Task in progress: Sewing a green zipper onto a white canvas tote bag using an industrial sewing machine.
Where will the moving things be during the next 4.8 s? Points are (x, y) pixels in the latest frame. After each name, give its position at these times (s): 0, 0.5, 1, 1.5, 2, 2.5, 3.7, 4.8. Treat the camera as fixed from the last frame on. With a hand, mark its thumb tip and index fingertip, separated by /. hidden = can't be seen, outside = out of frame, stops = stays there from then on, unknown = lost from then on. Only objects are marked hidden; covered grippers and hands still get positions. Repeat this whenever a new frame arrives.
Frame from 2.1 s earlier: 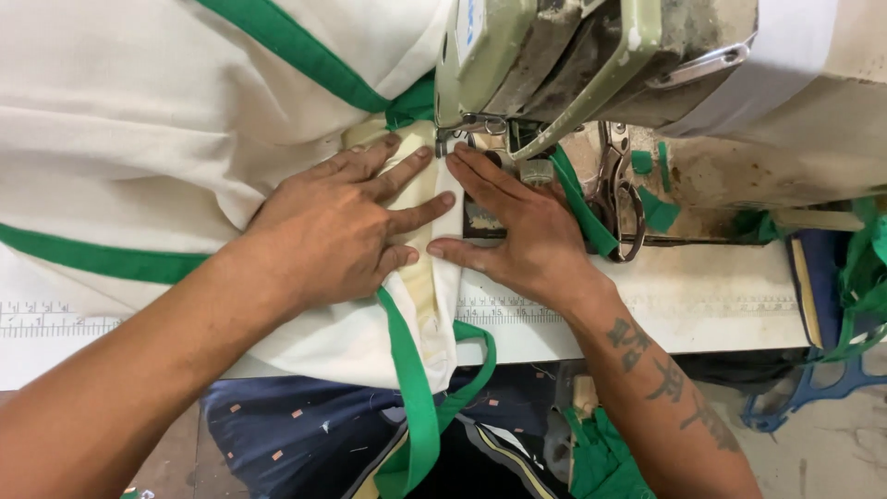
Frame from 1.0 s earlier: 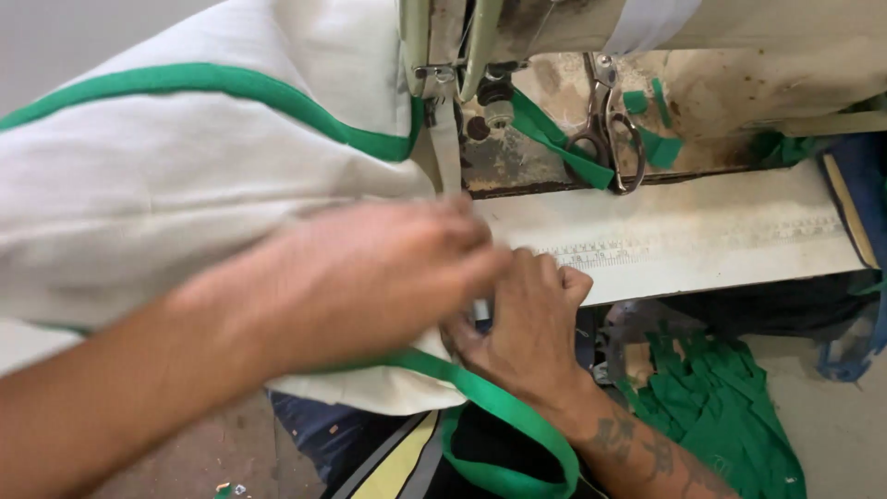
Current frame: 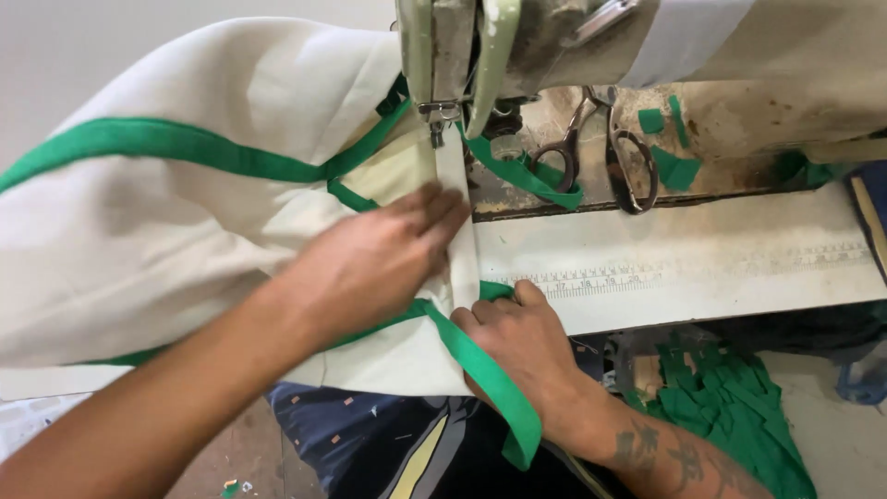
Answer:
white canvas tote bag with green handles and zipper: (249, 208) (249, 215) (243, 210) (247, 188) (237, 160) (209, 170) (204, 163) (190, 158)
large metal scissors: (599, 125) (599, 125) (599, 125) (599, 125) (599, 125) (599, 125) (599, 125) (580, 136)
left hand: (432, 253)/(467, 213) (437, 278)/(453, 209) (424, 292)/(449, 217) (409, 285)/(446, 207) (391, 241)/(439, 169) (370, 185)/(384, 75) (357, 142)/(338, 129) (250, 201)/(354, 93)
right hand: (483, 345)/(476, 336) (453, 264)/(454, 200) (455, 265)/(454, 214) (450, 261)/(448, 201) (447, 220)/(442, 161) (540, 158)/(566, 112) (535, 166)/(554, 163) (552, 187)/(524, 163)

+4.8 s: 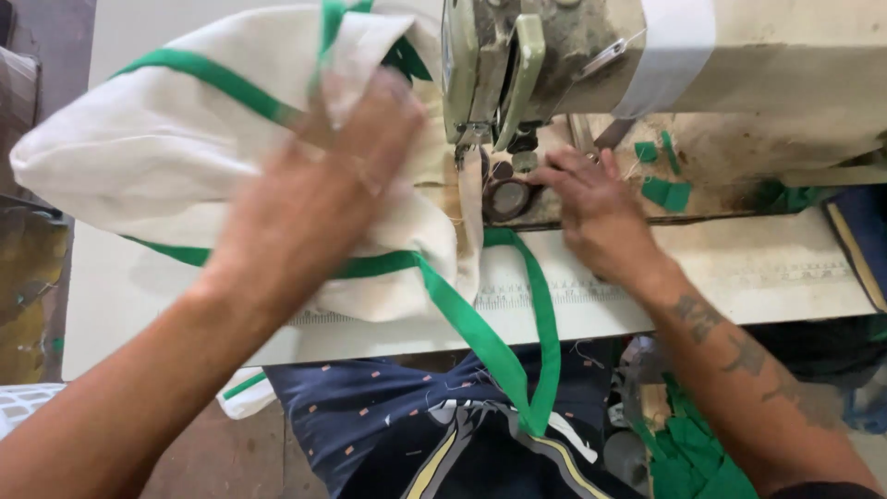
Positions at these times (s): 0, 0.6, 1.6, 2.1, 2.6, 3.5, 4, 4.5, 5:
white canvas tote bag with green handles and zipper: (263, 159) (290, 251) (375, 302) (372, 309) (368, 280) (379, 293) (378, 303) (375, 304) (374, 296)
large metal scissors: (579, 155) (653, 209) stops
left hand: (303, 199)/(397, 113) (434, 351)/(442, 268) (465, 447)/(460, 411) (498, 448)/(515, 420) (424, 403)/(397, 331) (451, 405)/(458, 393) (468, 408)/(443, 377) (465, 417)/(454, 393) (457, 318)/(466, 301)
right hand: (556, 199)/(532, 179) (539, 302)/(549, 297) outside/(552, 464) (475, 415)/(458, 411) (481, 405)/(490, 385) (506, 403)/(481, 419) (502, 404)/(474, 403) (503, 401)/(478, 401) (477, 396)/(475, 397)

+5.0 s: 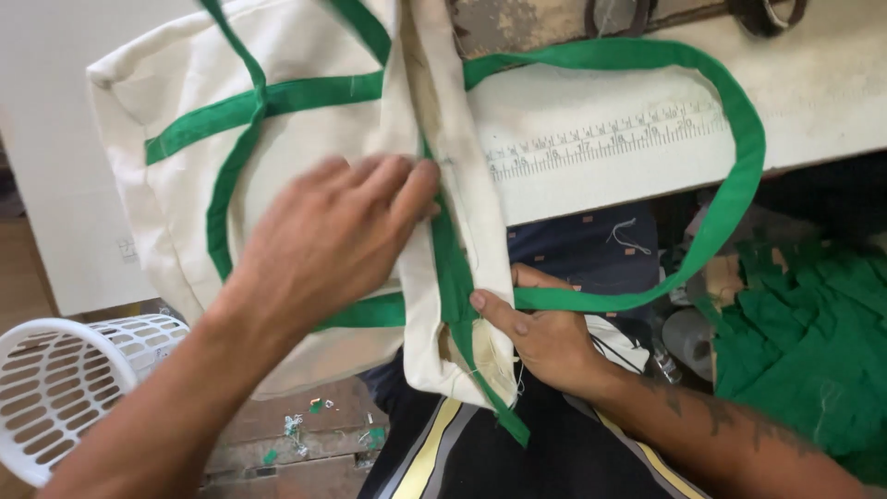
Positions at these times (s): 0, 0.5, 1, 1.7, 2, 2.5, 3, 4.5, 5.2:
white canvas tote bag with green handles and zipper: (319, 194) (330, 198) (340, 183) (313, 194) (303, 188) (295, 187) (288, 185) (315, 228) (311, 220)
left hand: (420, 206)/(430, 182) (356, 145)/(394, 137) (348, 119)/(347, 132) (333, 113)/(321, 121) (353, 119)/(355, 129) (391, 152)/(383, 168) (401, 164)/(398, 167) (458, 328)/(449, 308) (459, 300)/(461, 295)
right hand: (478, 296)/(478, 297) (478, 287)/(475, 291) (485, 290)/(463, 301) (383, 103)/(397, 96) (414, 121)/(436, 140) (452, 149)/(440, 136) (439, 141)/(428, 98) (498, 328)/(502, 343) (504, 311)/(476, 319)

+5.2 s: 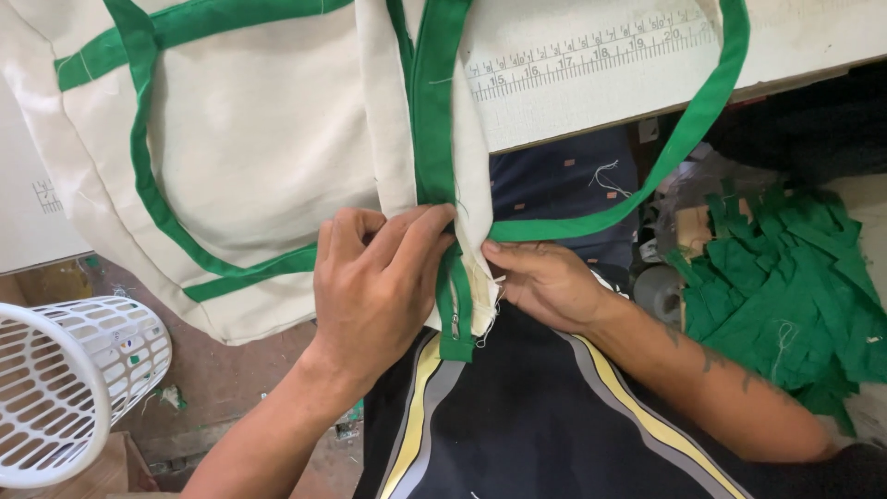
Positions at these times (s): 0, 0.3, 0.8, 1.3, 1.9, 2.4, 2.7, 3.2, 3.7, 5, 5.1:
white canvas tote bag with green handles and zipper: (270, 139) (274, 137) (276, 136) (256, 117) (251, 110) (262, 118) (253, 112) (222, 43) (205, 36) (215, 52) (206, 38)
left hand: (444, 221)/(445, 215) (444, 220)/(444, 203) (455, 223)/(447, 196) outside outside (407, 53)/outside (408, 70)/outside (406, 48)/outside (418, 52)/outside (387, 41)/outside (397, 31)/outside
right hand: (489, 246)/(460, 257) (483, 237)/(459, 229) (482, 238)/(464, 236) (469, 224)/(502, 250) (466, 245)/(449, 237) (482, 267)/(543, 308) (485, 261)/(482, 279) (434, 115)/(470, 85) (443, 118)/(462, 109) (418, 57)/outside (420, 55)/outside

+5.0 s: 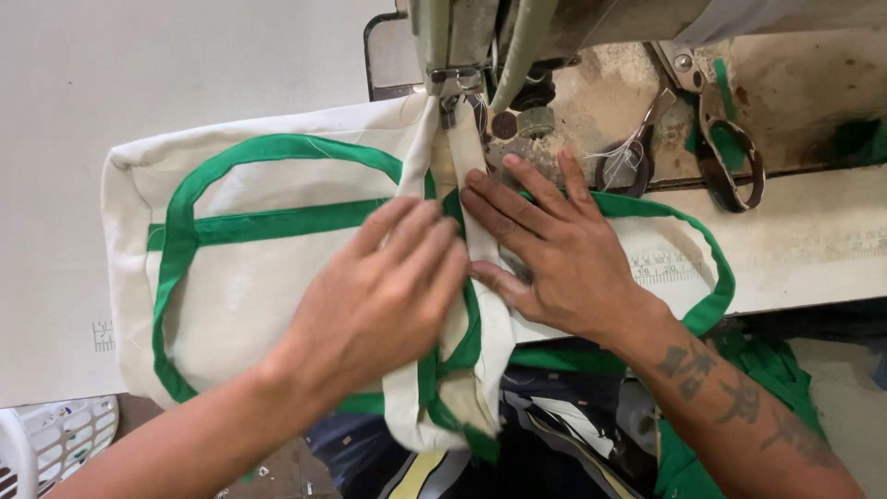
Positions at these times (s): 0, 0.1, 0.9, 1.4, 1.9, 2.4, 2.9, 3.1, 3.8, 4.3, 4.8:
white canvas tote bag with green handles and zipper: (305, 263) (300, 254) (298, 263) (299, 280) (301, 291) (291, 268) (285, 264) (284, 264) (289, 270) (289, 262) (286, 246)
left hand: (449, 269)/(454, 216) (459, 266)/(452, 211) (471, 283)/(441, 228) (468, 285)/(461, 214) (453, 276)/(453, 222) (457, 285)/(448, 226) (461, 285)/(439, 223) (461, 286)/(444, 220) (465, 290)/(442, 222) (460, 265)/(432, 201) (453, 239)/(433, 168)
right hand: (465, 266)/(462, 189) (466, 265)/(462, 188) (466, 301)/(476, 201) (492, 418)/(519, 434) (487, 457)/(480, 446) (458, 268)/(447, 194) (457, 280)/(452, 193) (456, 279)/(448, 200) (455, 280)/(449, 194) (456, 251)/(447, 166) (451, 231)/(443, 138)

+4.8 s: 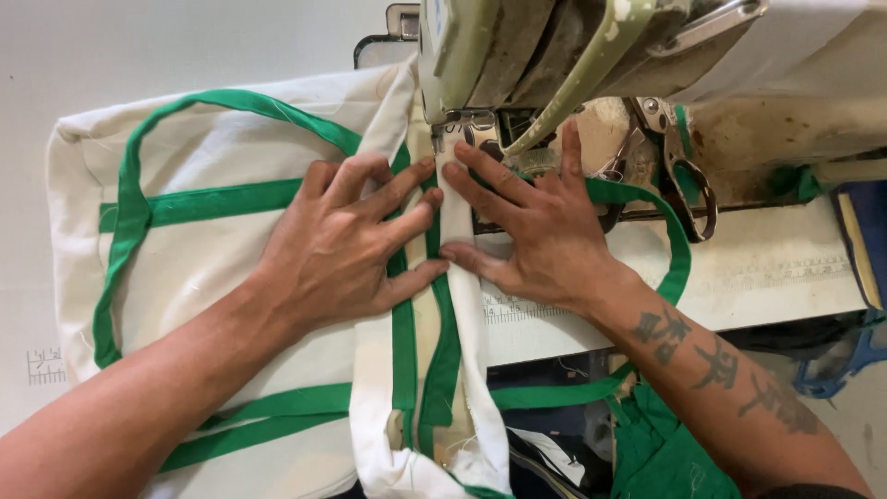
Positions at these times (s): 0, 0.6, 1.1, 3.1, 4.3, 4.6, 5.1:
left hand: (450, 266)/(432, 196) (446, 247)/(434, 180) (444, 251)/(435, 172) (403, 365)/(413, 356) unknown
right hand: (444, 256)/(443, 168) (447, 235)/(447, 144) (786, 202)/(791, 177) outside (605, 379)/(623, 342) (595, 385)/(578, 375) (564, 421)/(557, 423)

